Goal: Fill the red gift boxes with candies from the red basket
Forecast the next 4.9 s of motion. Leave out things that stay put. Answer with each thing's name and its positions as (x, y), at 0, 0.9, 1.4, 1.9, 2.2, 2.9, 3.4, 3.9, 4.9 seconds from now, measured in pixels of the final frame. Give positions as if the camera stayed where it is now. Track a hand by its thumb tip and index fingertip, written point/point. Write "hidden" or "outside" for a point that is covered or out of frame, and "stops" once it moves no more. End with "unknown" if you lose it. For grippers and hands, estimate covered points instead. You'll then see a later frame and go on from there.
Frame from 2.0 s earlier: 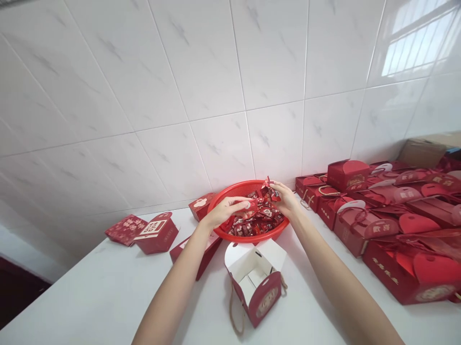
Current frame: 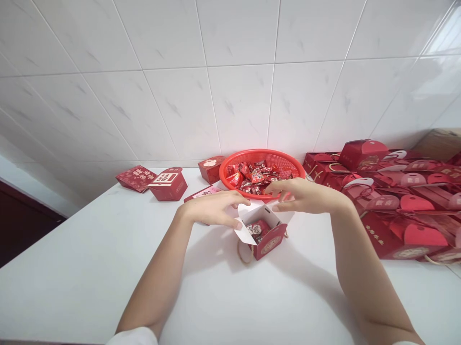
red gift box with rope handles and round gold emblem: (262, 233) (264, 242) (265, 242) (265, 243) (264, 242) (260, 237) (259, 237) (265, 228) (340, 205)
left hand: (243, 227)/(251, 206) (250, 232)/(259, 194) (263, 228)/(255, 234) (262, 239)/(248, 227) (259, 236)/(249, 223) (250, 228)/(248, 214) (250, 192)/(251, 187) (269, 209)/(278, 187) (260, 193)/(259, 185)
right hand: (272, 208)/(266, 199) (268, 250)/(253, 221) (273, 240)/(279, 221) (271, 244)/(277, 224) (270, 244)/(279, 226) (266, 226)/(277, 223) (268, 200)/(275, 194) (263, 201)/(267, 191) (396, 165)/(409, 161)

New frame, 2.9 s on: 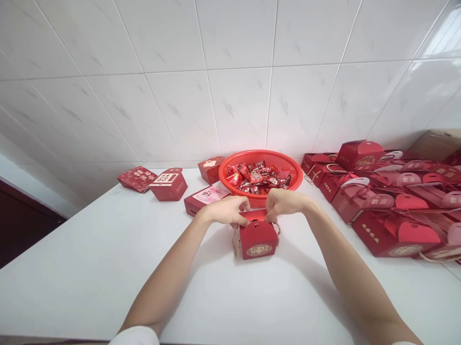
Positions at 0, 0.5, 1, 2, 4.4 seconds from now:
red gift box with rope handles and round gold emblem: (258, 237) (256, 235) (262, 227) (338, 204) hidden
left hand: (248, 226)/(246, 213) (248, 191)/(249, 186) (265, 206)/(274, 186) (257, 192)/(257, 185) (183, 172)/(170, 165)
right hand: (264, 225)/(275, 222) (265, 199)/(272, 193) (260, 200)/(264, 190) (382, 164)/(395, 160) (210, 285)/(212, 263)

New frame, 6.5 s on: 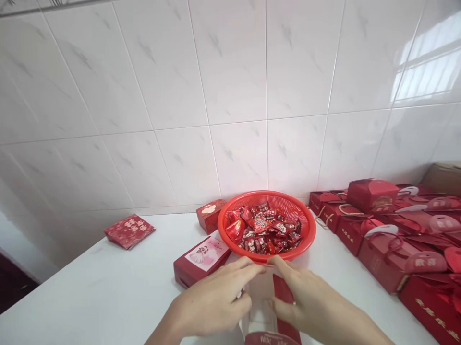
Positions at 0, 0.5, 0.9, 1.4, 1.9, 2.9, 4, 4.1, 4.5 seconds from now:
red gift box with cream double-happiness label: (268, 311) (268, 324) stops
handful of red wrapped candies: hidden hidden hidden hidden (275, 217) (287, 222) (290, 214) stops
left hand: (244, 300)/(276, 267) (240, 343)/(267, 277) (251, 249)/(257, 241) (271, 242)/(265, 236) (272, 220)/(269, 217) (256, 237)/(263, 234) (275, 213)/(282, 214) (274, 214)/(280, 216) (272, 215)/(269, 217)
right hand: (280, 302)/(267, 277) (316, 317)/(285, 293) (303, 266)/(294, 262) (296, 248)/(285, 243) (270, 226)/(271, 213) (283, 214)/(280, 205) (290, 208)/(293, 206) (292, 207)/(294, 205) (291, 200)/(294, 202)

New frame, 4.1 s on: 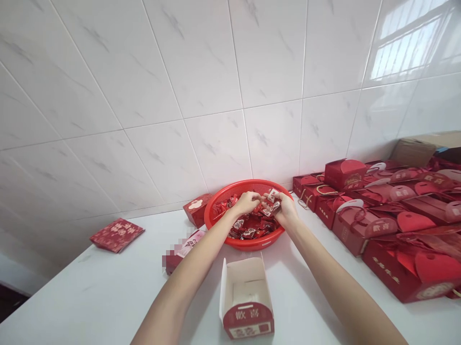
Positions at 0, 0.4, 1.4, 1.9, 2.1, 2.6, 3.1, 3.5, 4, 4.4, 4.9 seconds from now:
red gift box with cream double-happiness label: (247, 300) (247, 300) (247, 300) (247, 300) (247, 300) (247, 300) (247, 300) (249, 305) (249, 306) (251, 286) (248, 286)
handful of red wrapped candies: (271, 202) (272, 203) (271, 204) (270, 204) (270, 204) (270, 205) (266, 208) (261, 213) (250, 225) (236, 233) (241, 299)
left hand: (257, 203)/(264, 204) (256, 204)/(254, 206) (258, 216)/(269, 213) (256, 211)/(258, 210) (255, 221)/(264, 211) (257, 224)/(262, 221) (254, 227)/(251, 221) (234, 292)/(249, 262) (225, 278)/(241, 277) (246, 283)/(237, 272) (246, 292)/(244, 268)
right hand: (271, 195)/(273, 193) (270, 189)/(273, 190) (264, 193)/(270, 193) stops

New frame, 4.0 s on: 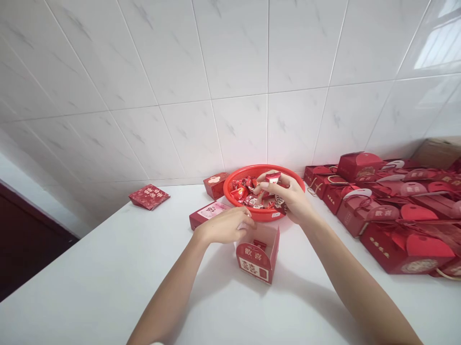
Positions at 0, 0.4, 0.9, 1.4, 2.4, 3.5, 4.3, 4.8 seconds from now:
red gift box with cream double-happiness label: (258, 253) (261, 240) (259, 240) (258, 243) (257, 247) (255, 246) (258, 246) (259, 251)
handful of red wrapped candies: (272, 186) (257, 195) (259, 237) (259, 237) hidden hidden hidden hidden
left hand: (242, 230)/(254, 232) (259, 234)/(251, 229) (259, 239)/(257, 227) (257, 241)/(253, 221) (263, 239)/(254, 238) (248, 234)/(239, 225) (247, 241)/(245, 229) (254, 251)/(249, 231)
right hand: (261, 182)/(261, 184) (248, 190)/(252, 192) (243, 199)/(245, 202) (266, 216)/(262, 218) (259, 230)/(254, 229) (256, 247)/(262, 242) (271, 236)/(277, 233) (256, 254)/(264, 234)

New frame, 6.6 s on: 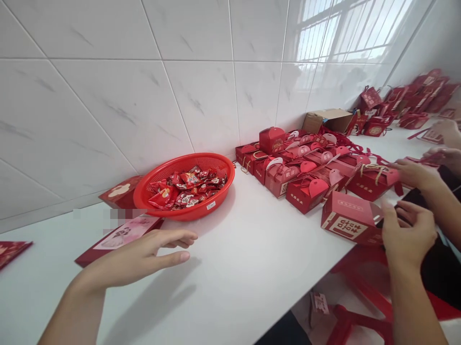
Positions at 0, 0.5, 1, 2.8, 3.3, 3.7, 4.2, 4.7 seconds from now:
red gift box with pink illustrated front: (121, 238) (121, 238) (121, 238) (121, 238) (121, 238) (136, 261) (174, 264) (177, 252)
left hand: (189, 253)/(197, 238) (192, 256)/(197, 242) (190, 258)/(194, 243) (180, 255)/(189, 240) (122, 215)/(120, 210) (150, 251)/(141, 223) (177, 275)/(163, 208) (173, 230)/(150, 256)
right hand: (378, 203)/(390, 200) (372, 232)/(381, 232) unknown

